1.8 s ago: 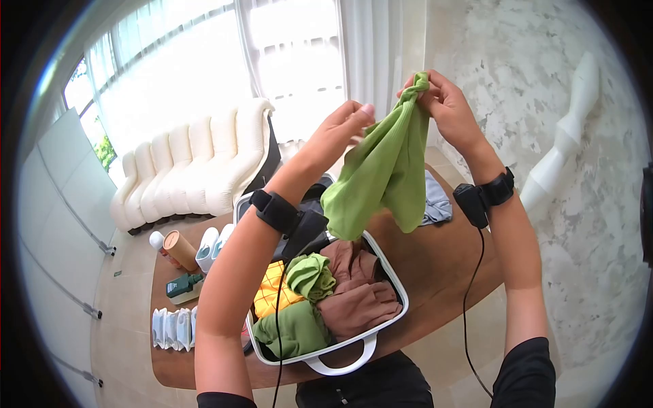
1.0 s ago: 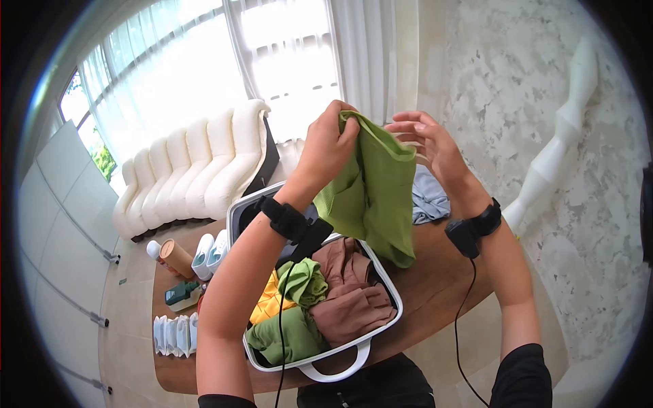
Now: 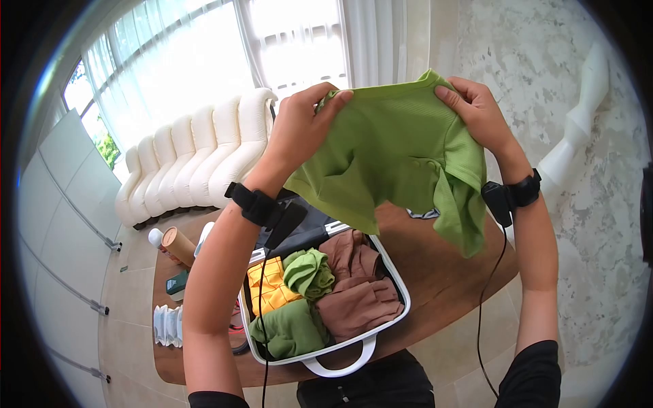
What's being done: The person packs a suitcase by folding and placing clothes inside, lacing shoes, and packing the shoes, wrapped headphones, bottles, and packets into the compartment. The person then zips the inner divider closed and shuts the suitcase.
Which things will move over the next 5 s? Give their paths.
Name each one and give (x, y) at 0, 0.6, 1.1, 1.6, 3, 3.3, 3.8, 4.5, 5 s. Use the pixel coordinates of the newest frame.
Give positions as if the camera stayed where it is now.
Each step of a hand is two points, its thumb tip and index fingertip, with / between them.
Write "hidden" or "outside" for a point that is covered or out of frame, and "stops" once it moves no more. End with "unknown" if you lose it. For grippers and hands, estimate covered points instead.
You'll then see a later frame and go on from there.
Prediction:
light green ribbed shirt: (393, 153) (386, 167) (432, 189) (390, 176) (352, 170) (356, 174) (353, 188) (374, 159) (407, 191)
left hand: (346, 96)/(336, 104) (305, 114)/(304, 123) (409, 196)/(387, 132) (338, 133)/(342, 122) (312, 107)/(322, 96) (292, 131)/(300, 123) (312, 139)/(309, 143) (328, 119)/(314, 115) (407, 150)/(395, 140)
right hand: (436, 91)/(430, 99) (450, 174)/(446, 161) (428, 137)/(426, 128) (475, 168)/(474, 155) (405, 177)/(404, 153) (431, 139)/(424, 134) (421, 120)/(397, 122) (422, 122)/(436, 116) (415, 160)/(419, 152)

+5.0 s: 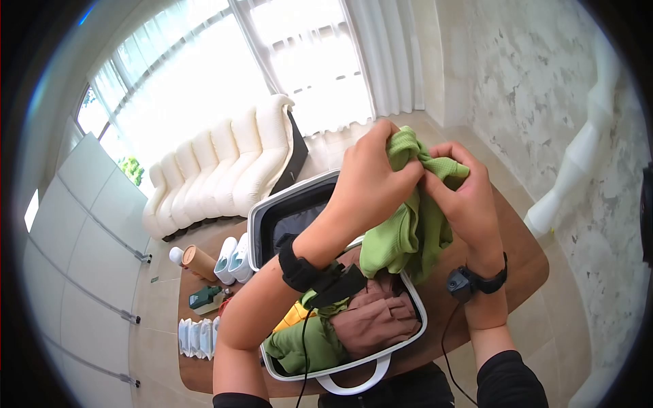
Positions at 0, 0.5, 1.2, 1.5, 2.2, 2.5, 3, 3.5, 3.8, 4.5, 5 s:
light green ribbed shirt: (413, 209) (418, 201) (405, 198) (406, 195) (385, 231) (367, 244) (372, 223) (347, 297) (346, 316) (355, 313) (358, 311)
left hand: (409, 160)/(396, 149) (417, 166)/(418, 154) (379, 157)/(372, 129) (401, 234)/(410, 191) (386, 208)/(392, 188) (388, 211)/(389, 204) (357, 188)/(341, 167) (340, 302)/(312, 257) (341, 334)/(315, 291) (344, 354)/(352, 314) (344, 358)/(360, 322)
right hand: (420, 172)/(425, 161) (421, 165)/(419, 134) (423, 160)/(411, 140) (455, 150)/(437, 118) (411, 166)/(412, 131) (393, 268)/(363, 181) (403, 209)/(382, 176) (362, 279)/(347, 259) (369, 297)/(363, 269) (384, 332)/(357, 304) (387, 330)/(362, 306)

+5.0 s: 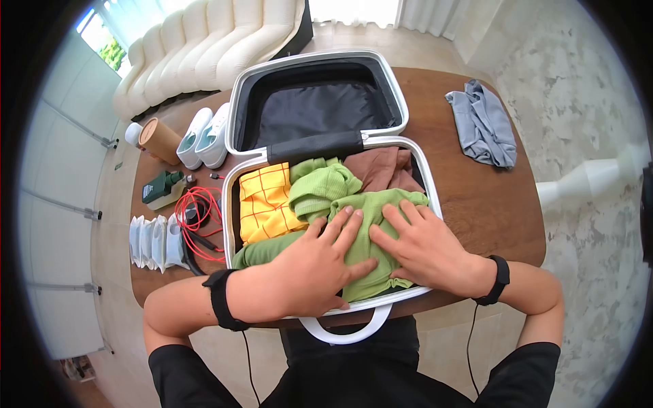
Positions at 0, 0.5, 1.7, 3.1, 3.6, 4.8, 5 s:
light green ribbed shirt: (375, 240) (378, 245) (370, 257) (373, 249) (385, 269) stops
gray-blue garment: (482, 125) (482, 125) (482, 125) (482, 125) (477, 121) (442, 138) (423, 133)
left hand: (344, 301)/(373, 255) (358, 320)/(377, 265) (321, 216)/(347, 178) (342, 253)/(346, 200) (339, 265)/(349, 201) (398, 165)/(401, 145) (359, 174)/(368, 134)
right hand: (397, 268)/(377, 231) (415, 271)/(385, 232) (361, 249)/(354, 215) (372, 239)/(354, 193) (491, 137)/(503, 120) (535, 134)/(514, 102) (516, 136)/(490, 113)

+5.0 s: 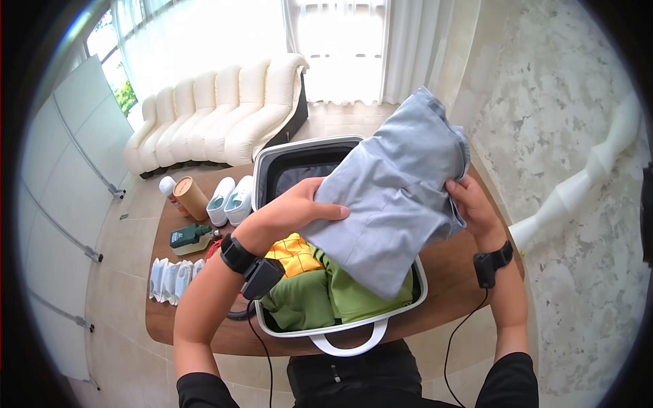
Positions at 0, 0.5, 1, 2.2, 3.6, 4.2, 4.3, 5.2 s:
gray-blue garment: (393, 194) (374, 207) (363, 211) (351, 229) (361, 233) (354, 237) stops
white sneaker: (220, 201) (220, 201) (220, 201) (220, 201) (220, 201) (220, 201) (220, 201) (229, 190)
white sneaker: (240, 200) (240, 200) (240, 200) (240, 200) (240, 200) (240, 200) (240, 200) (252, 192)
left hand: (350, 215)/(354, 196) (326, 219)/(339, 192) (344, 207)/(347, 193) (332, 239)/(310, 193) (346, 259)/(338, 226) (326, 233)/(319, 209) (286, 211)/(281, 196) (247, 211)/(244, 198)
right hand: (447, 181)/(432, 171) (440, 160)/(425, 160) (392, 220)/(389, 200) (384, 225)/(365, 201) (388, 242)/(366, 217) (388, 259)/(359, 222) (401, 217)/(385, 198) (430, 229)/(427, 220)

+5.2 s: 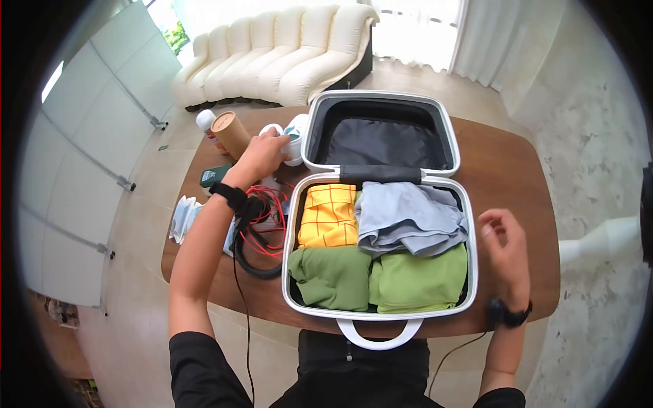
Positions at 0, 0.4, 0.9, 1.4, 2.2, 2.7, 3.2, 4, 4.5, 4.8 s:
white suitcase: (381, 196) (384, 198) (388, 197) (434, 201) (482, 212) stops
white sneaker: (270, 133) (271, 138) (264, 136) (264, 174) (311, 189) (309, 201) (310, 168) (308, 190) (308, 185) (308, 185)
white sneaker: (296, 138) (292, 131) (286, 131) (290, 172) (346, 194) (337, 187) stops
white shoelace: hidden hidden hidden hidden hidden (310, 206) (308, 194) (305, 175) (294, 166) (297, 155)
left hand: (287, 158)/(286, 143) (280, 155)/(279, 142) (277, 160)/(274, 148) (287, 204)/(283, 193) (339, 226)/(335, 219) (315, 205)/(313, 176) (309, 194)/(308, 175) (298, 199)/(308, 174) (283, 168)/(292, 173) (287, 172)/(293, 177)
right hand: (487, 230)/(486, 218) (464, 225)/(465, 225) (473, 223)/(473, 225) (501, 230)/(495, 228) (385, 249)/(391, 239) (318, 187)/(319, 186) (312, 204)/(311, 203) (310, 167)/(322, 163) (305, 150)/(313, 150) (307, 119)/(308, 126)

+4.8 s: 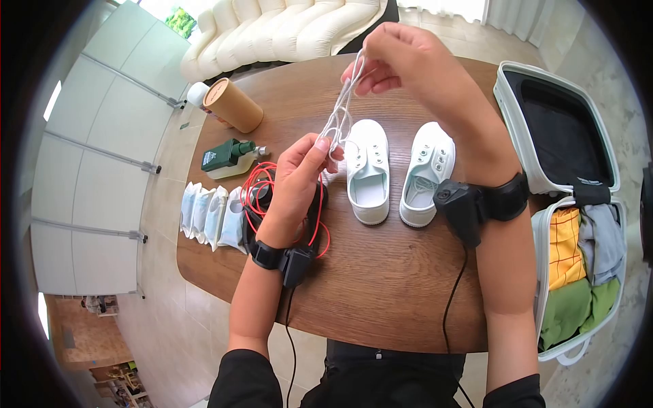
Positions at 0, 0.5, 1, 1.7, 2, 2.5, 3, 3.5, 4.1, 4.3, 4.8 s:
white shoelace: (340, 114) (356, 99) (396, 120) (315, 136) (325, 133) (348, 110) (394, 120) (432, 109) (363, 141) stops
left hand: (323, 142)/(334, 149) (311, 134)/(326, 135) (295, 132)/(308, 127) (304, 140)/(315, 140) (305, 137)/(317, 135) (297, 134)/(306, 132) (312, 134)/(325, 132) (331, 142)/(334, 132) (362, 168)/(350, 142) (355, 163)/(351, 146) (352, 166)/(348, 146)
right hand: (357, 46)/(357, 62) (504, 2)/outside outside/(513, 4) (327, 137)/(327, 127) (341, 125)/(348, 123) (382, 78)/(377, 83) (408, 68)/(405, 68) (337, 142)/(339, 129) (377, 132)/(373, 129) (381, 125)/(379, 123) (362, 121)/(371, 121)

